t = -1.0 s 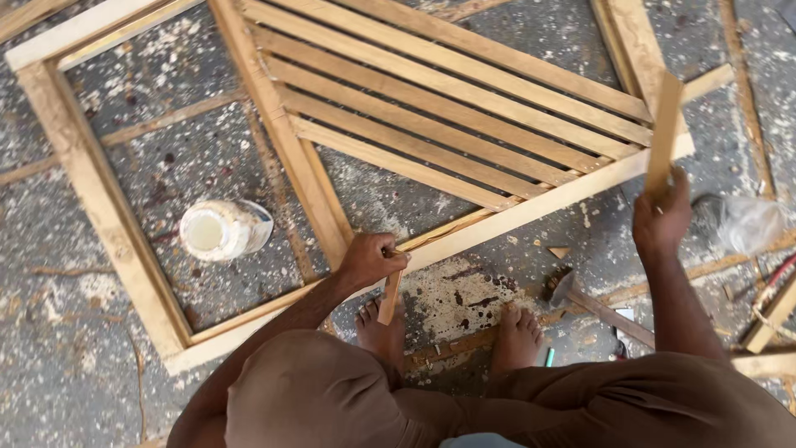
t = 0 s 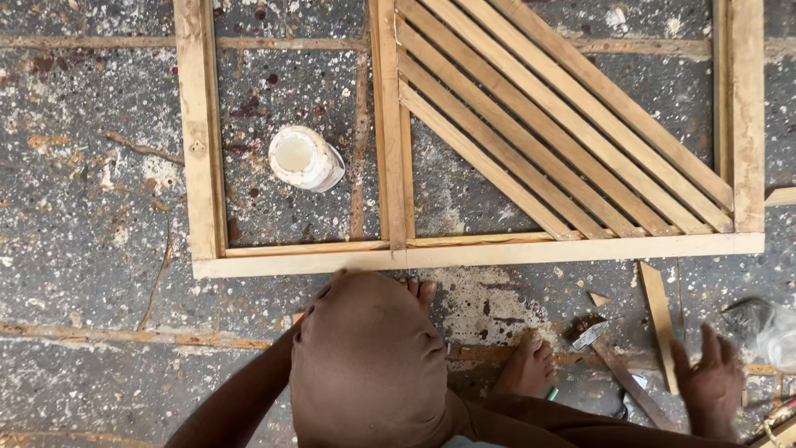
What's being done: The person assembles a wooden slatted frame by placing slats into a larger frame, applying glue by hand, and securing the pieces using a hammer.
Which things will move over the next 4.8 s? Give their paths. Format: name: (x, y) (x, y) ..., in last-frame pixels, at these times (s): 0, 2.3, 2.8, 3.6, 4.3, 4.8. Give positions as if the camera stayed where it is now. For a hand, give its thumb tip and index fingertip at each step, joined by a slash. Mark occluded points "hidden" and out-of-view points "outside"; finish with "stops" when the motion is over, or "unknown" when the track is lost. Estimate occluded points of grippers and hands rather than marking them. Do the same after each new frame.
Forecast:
wooden frame with diagonal slats: (473, 81) (473, 81) (441, 113) (427, 124) (398, 104) (381, 118)
white plastic glue bottle: (306, 159) (124, 393) hidden hidden (130, 390) (130, 390)
small wooden offcut: (297, 319) (339, 313) stops
left hand: (368, 315)/(361, 284) (147, 360)/(57, 418) (378, 288)/(375, 244) (390, 313)/(386, 277) (318, 258)/(294, 234) (416, 177)/(383, 131)

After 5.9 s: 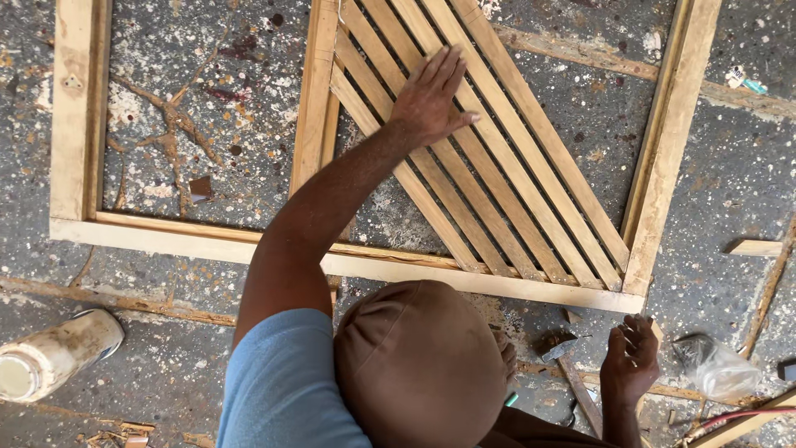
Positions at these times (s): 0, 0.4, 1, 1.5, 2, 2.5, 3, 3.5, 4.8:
left hand: (481, 119)/(464, 57) (517, 116)/(518, 60) (512, 122)/(508, 69) (513, 134)/(509, 81) (508, 124)/(506, 69) (514, 132)/(512, 74) (519, 129)/(517, 75) (513, 116)/(513, 57) (390, 11)/outside
right hand: (618, 330)/(638, 317) (605, 327)/(618, 316) (595, 318)/(607, 306) (597, 306)/(604, 294) (591, 313)/(601, 302) (584, 314)/(593, 302) (587, 319)/(594, 307) (585, 310)/(593, 298) unknown

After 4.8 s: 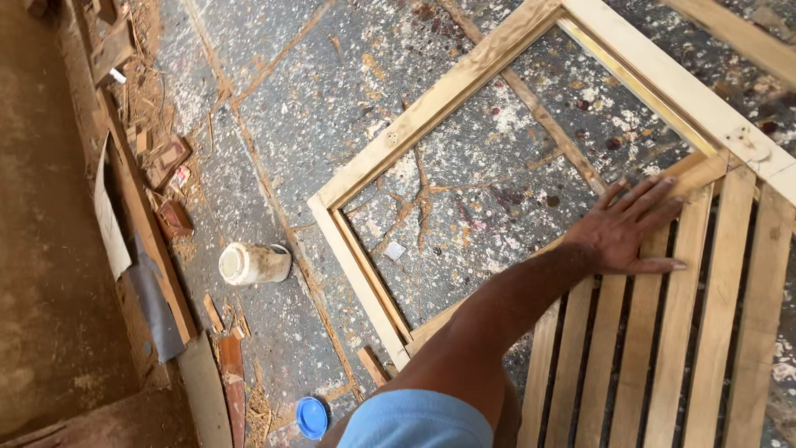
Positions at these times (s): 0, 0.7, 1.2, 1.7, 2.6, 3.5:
long wooden slat: hidden hidden (678, 350) outside outside outside
left hand: (676, 272)/(679, 199) (680, 263)/(680, 191) (646, 349)/(676, 291) (689, 358)/(688, 342) outside outside/(795, 446)

